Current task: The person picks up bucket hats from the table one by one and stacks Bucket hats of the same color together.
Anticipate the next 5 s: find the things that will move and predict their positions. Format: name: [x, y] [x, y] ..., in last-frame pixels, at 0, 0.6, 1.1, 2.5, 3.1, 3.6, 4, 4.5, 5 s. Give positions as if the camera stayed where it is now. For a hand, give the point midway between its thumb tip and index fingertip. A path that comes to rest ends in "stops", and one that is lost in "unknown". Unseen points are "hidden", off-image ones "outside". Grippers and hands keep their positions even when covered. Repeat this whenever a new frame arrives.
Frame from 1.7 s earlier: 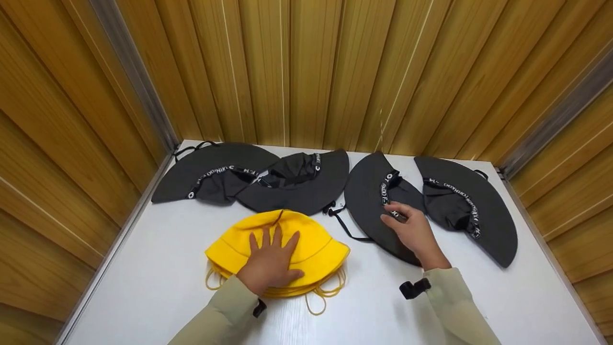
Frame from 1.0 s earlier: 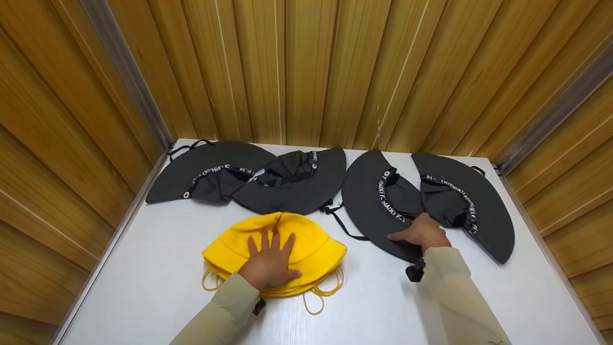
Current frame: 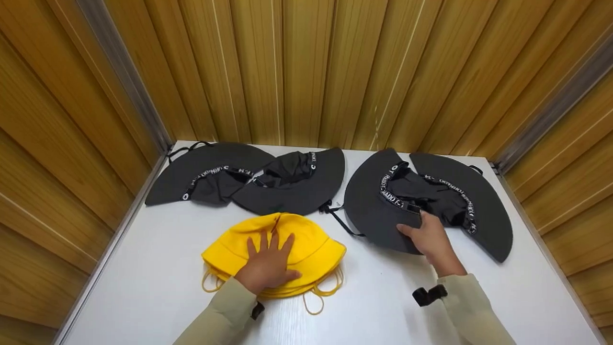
dark grey bucket hat with lettered band: [385, 201] [391, 187] [374, 207] [392, 218] [422, 256] [431, 277] [423, 277] stops
left hand: [301, 258] [298, 246] [311, 193] [318, 200] [370, 249] [379, 277] [367, 283] [370, 298] [391, 298]
right hand: [411, 221] [427, 222] [435, 243] [463, 233] [487, 263] [492, 279] [485, 289] [487, 295] [497, 277]

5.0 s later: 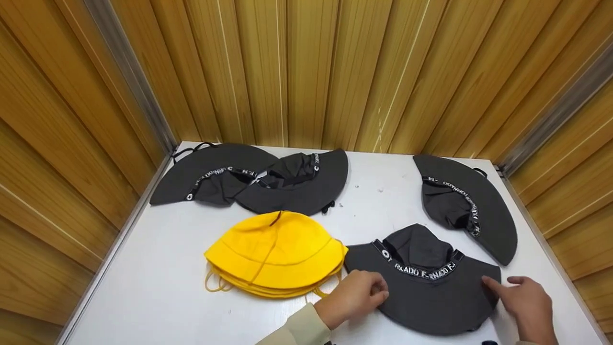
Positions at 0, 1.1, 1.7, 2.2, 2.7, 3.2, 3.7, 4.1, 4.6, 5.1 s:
dark grey bucket hat with lettered band: [467, 203] [467, 203] [467, 203] [462, 197] [466, 190] [469, 188] [427, 220] [407, 233] [401, 227] [400, 237]
left hand: [392, 301] [415, 295] [415, 295] [415, 295] [415, 294] [409, 281] [367, 222] [336, 212] [326, 216] [333, 228]
right hand: [501, 281] [510, 236] [507, 239] [507, 237] [510, 212] [513, 213] [491, 241] [480, 261] unknown

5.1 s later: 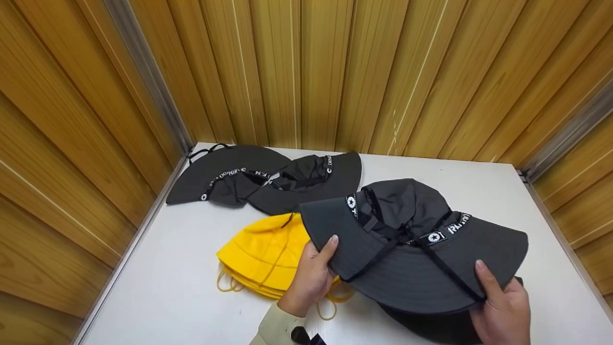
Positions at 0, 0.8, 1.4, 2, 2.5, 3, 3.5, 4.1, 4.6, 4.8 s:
dark grey bucket hat with lettered band: [441, 327] [441, 327] [441, 327] [441, 327] [441, 327] [409, 321] [399, 320] [388, 318] stops
dark grey bucket hat with lettered band: [414, 244] [452, 262] [454, 280] [448, 281] [445, 281] [443, 279] [436, 277] [427, 275] stops
stack of yellow bucket hats: [274, 255] [274, 255] [274, 255] [274, 255] [274, 255] [288, 254] [280, 256] [272, 259] stops
left hand: [344, 233] [389, 273] [395, 300] [394, 309] [365, 265] [337, 266] [327, 271] [308, 249] [279, 193] [274, 193]

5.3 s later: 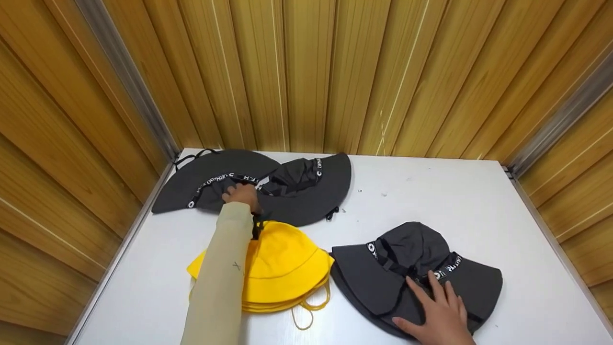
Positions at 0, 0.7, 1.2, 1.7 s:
dark grey bucket hat with lettered band: [298, 189] [309, 179] [316, 172] [332, 165]
left hand: [262, 206] [276, 181] [287, 164] [282, 166]

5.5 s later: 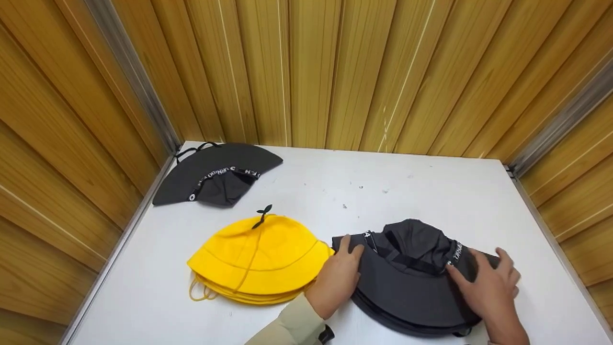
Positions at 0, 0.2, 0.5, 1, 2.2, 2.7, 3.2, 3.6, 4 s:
left hand: [365, 262] [367, 265] [366, 262] [330, 228] [206, 188] [208, 183] [213, 178] [214, 177] [203, 175]
right hand: [463, 260] [423, 266] [399, 278] [396, 280] unknown

